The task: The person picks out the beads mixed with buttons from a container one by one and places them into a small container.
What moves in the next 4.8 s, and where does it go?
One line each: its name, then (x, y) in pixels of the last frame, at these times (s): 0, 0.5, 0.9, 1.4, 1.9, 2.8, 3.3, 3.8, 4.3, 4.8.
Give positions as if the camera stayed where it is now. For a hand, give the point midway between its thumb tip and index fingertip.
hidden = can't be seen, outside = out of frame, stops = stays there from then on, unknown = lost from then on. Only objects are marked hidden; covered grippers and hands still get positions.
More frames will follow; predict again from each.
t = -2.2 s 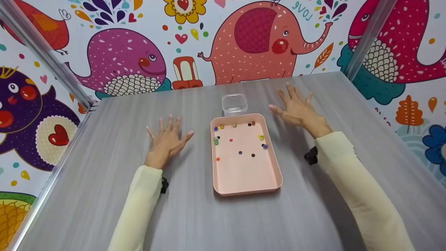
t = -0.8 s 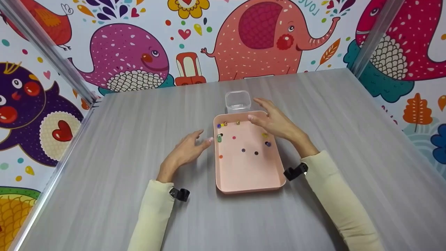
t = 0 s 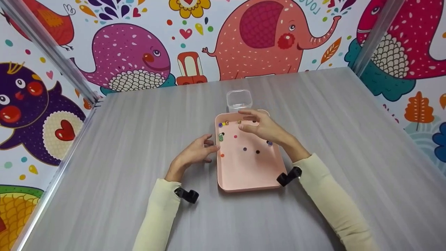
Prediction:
right hand: (238, 122) (238, 120) (233, 124) (231, 127) (229, 127) (224, 134) (223, 138) (222, 141) stops

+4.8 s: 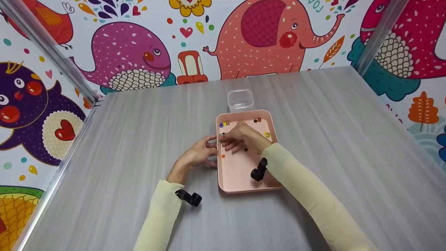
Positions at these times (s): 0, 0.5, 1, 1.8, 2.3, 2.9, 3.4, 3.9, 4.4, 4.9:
green bead: (222, 138) (221, 137) (221, 136) (228, 123) (237, 112) (242, 105) (244, 103) (245, 102) (243, 104) hidden
right hand: (221, 143) (221, 143) (221, 139) (229, 125) (237, 116) (242, 109) stops

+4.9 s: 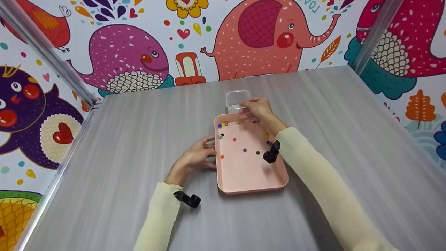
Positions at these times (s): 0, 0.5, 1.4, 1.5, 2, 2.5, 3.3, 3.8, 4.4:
right hand: (242, 107) (243, 107) (239, 107) (238, 108) (235, 112) (233, 117) (228, 124) (227, 127) (225, 132)

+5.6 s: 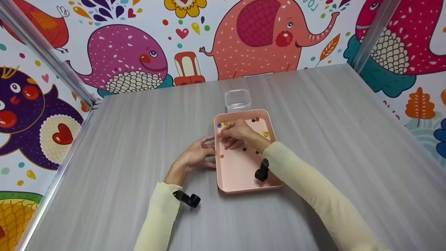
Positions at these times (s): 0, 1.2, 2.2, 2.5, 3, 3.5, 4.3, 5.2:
pale green shiny bead: hidden hidden hidden (220, 133) (223, 128) (225, 124) (232, 116) (239, 106)
right hand: (219, 138) (219, 139) (219, 137) (220, 137) (222, 132) (224, 129) (234, 119) (240, 108)

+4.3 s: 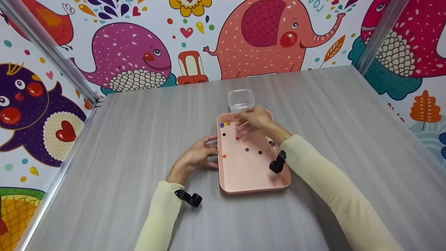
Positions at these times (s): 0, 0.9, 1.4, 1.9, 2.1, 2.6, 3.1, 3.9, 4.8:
pale green shiny bead: (236, 116) (242, 106) (246, 103) (246, 103) (246, 103) hidden hidden hidden hidden
right hand: (237, 119) (243, 108) (246, 106) (248, 105) (247, 105) (247, 105) (246, 106) (243, 107) (234, 114)

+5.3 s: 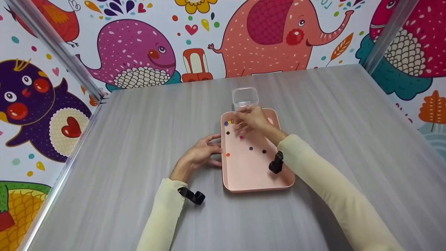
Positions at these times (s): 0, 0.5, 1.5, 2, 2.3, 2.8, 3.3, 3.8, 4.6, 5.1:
blue bead: (226, 123) (226, 123) (226, 123) (226, 123) (226, 123) hidden hidden hidden (228, 121) (232, 117)
right hand: (235, 117) (230, 120) (227, 125) (227, 125) (227, 126) (225, 126) (225, 127) (225, 126) (228, 124) (231, 122)

